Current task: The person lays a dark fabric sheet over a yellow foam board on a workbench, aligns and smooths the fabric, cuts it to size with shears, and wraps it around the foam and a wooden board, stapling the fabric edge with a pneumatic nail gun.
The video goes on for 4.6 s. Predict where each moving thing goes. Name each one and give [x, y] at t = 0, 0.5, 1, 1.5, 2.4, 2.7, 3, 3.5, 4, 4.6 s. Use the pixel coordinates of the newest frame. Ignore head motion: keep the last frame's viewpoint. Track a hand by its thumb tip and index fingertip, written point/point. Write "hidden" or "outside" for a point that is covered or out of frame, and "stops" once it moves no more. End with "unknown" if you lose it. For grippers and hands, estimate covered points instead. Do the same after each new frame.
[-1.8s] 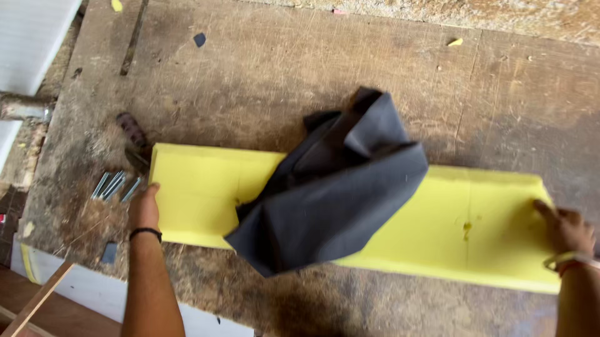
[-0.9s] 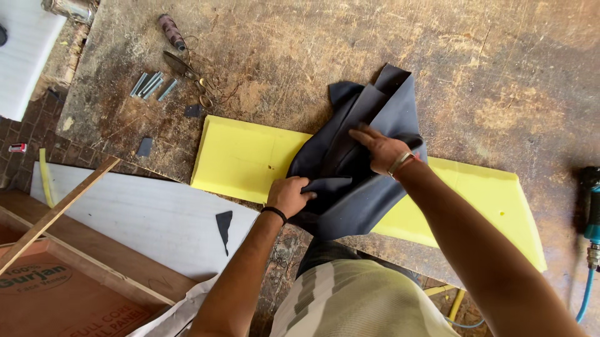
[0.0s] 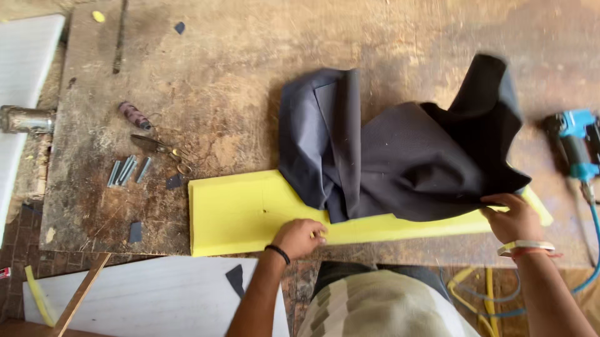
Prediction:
dark grey fabric sheet: [398, 159] [399, 160] [387, 176] [397, 191] [486, 180] [542, 121] [480, 140] [380, 115] [333, 136] [248, 184]
left hand: [325, 239]/[325, 231] [350, 165]/[337, 169] [226, 207]/[224, 187] [253, 212]/[248, 198] [293, 172]/[291, 159] [271, 183]/[276, 172] [304, 238]/[299, 237] [378, 170]/[370, 147] [283, 119]/[320, 97] [98, 255]/[86, 255]
right hand: [479, 203]/[479, 194] [487, 186]/[532, 183] outside/[578, 148] [565, 193]/[548, 186] outside unknown

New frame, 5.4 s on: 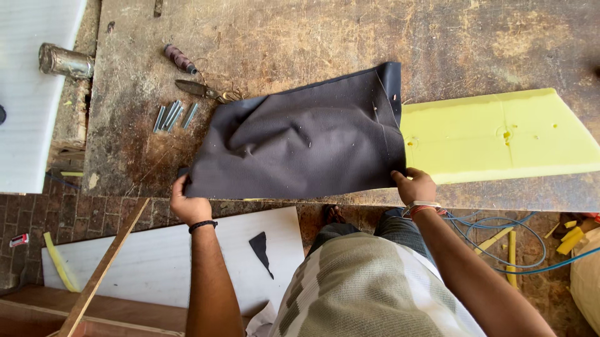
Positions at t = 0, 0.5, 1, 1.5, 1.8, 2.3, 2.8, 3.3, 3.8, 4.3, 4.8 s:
dark grey fabric sheet: [302, 140] [312, 104] [431, 14] [413, 132] [413, 132] [413, 132] [409, 134] [418, 133] [416, 133] [411, 132] [411, 130]
left hand: [195, 179]/[188, 173] [176, 115]/[171, 100] [255, 97]/[254, 67] [292, 215]/[280, 199] [364, 174]/[366, 163] [406, 169]/[397, 159] [446, 160]/[438, 160] [445, 168]/[438, 170] [471, 155]/[467, 152] [434, 194]/[431, 192] [365, 183]/[362, 180]
right hand: [392, 174]/[402, 173] [449, 67]/[442, 66] outside [524, 173]/[528, 172] [488, 110]/[495, 97] outside [490, 108]/[494, 110] [518, 118]/[507, 121] [535, 117]/[534, 123] [498, 152]/[504, 137] [524, 167]/[527, 168]

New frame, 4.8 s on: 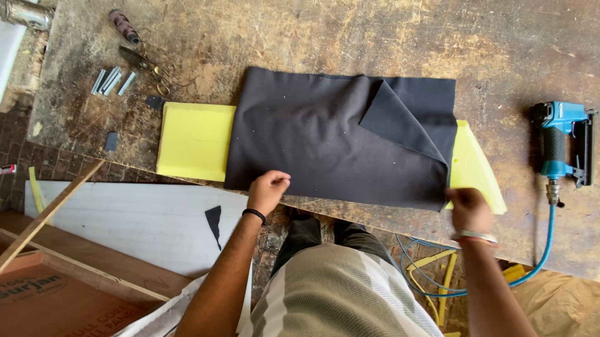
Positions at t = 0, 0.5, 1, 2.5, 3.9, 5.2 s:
dark grey fabric sheet: [342, 138] [345, 141] [343, 143] [435, 75] [432, 163] [377, 150]
long yellow foam board: [326, 156] [324, 158] [323, 160] [260, 145] stops
left hand: [287, 181]/[286, 177] [243, 191]/[241, 163] [239, 187]/[232, 162] [229, 116]/[233, 92] [306, 210]/[311, 203] [303, 178]/[298, 178]
right hand: [450, 195]/[455, 196] [440, 196]/[464, 203] [451, 192]/[459, 199] [591, 105]/[589, 96] [564, 213]/[560, 204] [316, 94]/[319, 86]

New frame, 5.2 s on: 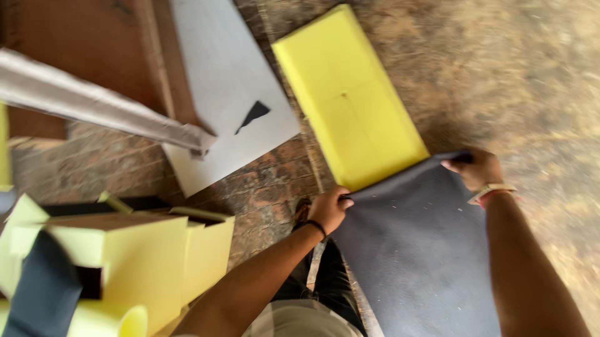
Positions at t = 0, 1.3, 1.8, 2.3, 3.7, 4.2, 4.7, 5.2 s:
dark grey fabric sheet: [422, 257] hidden [429, 259] [427, 265] [425, 237] [430, 268] [441, 275] [444, 267]
left hand: [351, 201]/[348, 194] [110, 227]/[104, 250] [341, 185]/[335, 177] [358, 197]/[354, 193] [279, 176]/[264, 160] [413, 207]/[424, 179] [410, 212]/[417, 181] [374, 224]/[377, 194]

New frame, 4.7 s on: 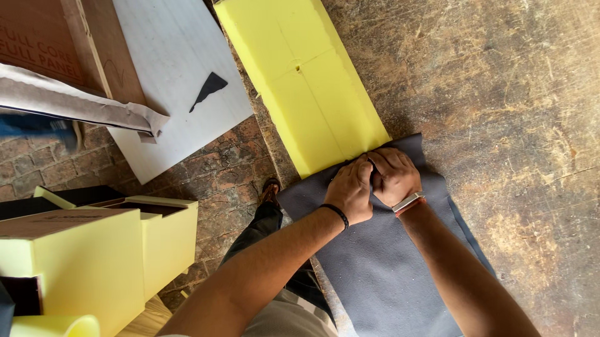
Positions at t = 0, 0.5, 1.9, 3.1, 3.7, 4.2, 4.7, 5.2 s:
dark grey fabric sheet: [389, 257] [395, 249] [385, 246] [392, 261] [387, 245] [406, 262] stops
left hand: [362, 196]/[367, 165] [328, 210]/[329, 180] [314, 209]/[317, 171] [298, 209]/[312, 178] [299, 204]/[314, 178] [258, 200]/[265, 190] [259, 186]/[262, 185] [252, 185]/[261, 166]
right hand: [378, 165]/[371, 153] [339, 186]/[333, 169] [384, 142]/[384, 143] [367, 154]/[371, 155] [399, 133]/[402, 130] [368, 134]/[360, 133] [277, 185]/[272, 196] [404, 331]/[411, 331]

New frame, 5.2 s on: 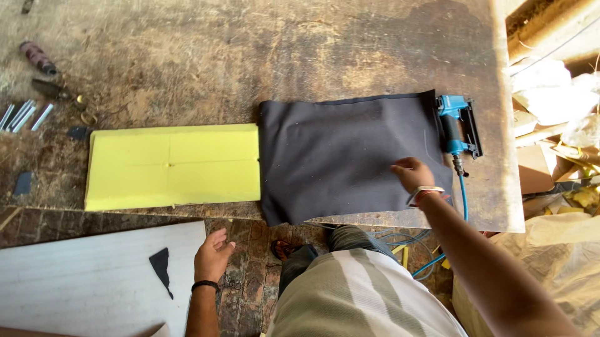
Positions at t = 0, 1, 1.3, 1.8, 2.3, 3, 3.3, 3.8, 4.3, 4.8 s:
dark grey fabric sheet: [352, 157] [341, 150] [337, 148] [335, 142] [332, 137] [303, 144] [304, 157] [290, 158] [259, 157] [244, 153]
left hand: [234, 243]/[223, 229] [313, 215]/[306, 206] [310, 222]/[302, 214] [346, 210]/[327, 190] [333, 186]/[307, 166] [200, 182]/[192, 175] [198, 206]/[193, 194] [204, 216]/[190, 197] [194, 224]/[184, 206] [191, 213]/[185, 196]
right hand: [394, 168]/[398, 164] [420, 172]/[426, 163] [419, 168]/[424, 158] [396, 138]/[395, 132] [346, 115]/[321, 126] [371, 57]/[354, 78] [335, 177]/[337, 181] [248, 117]/[261, 102] [194, 108]/[195, 96] [200, 97]/[184, 78]

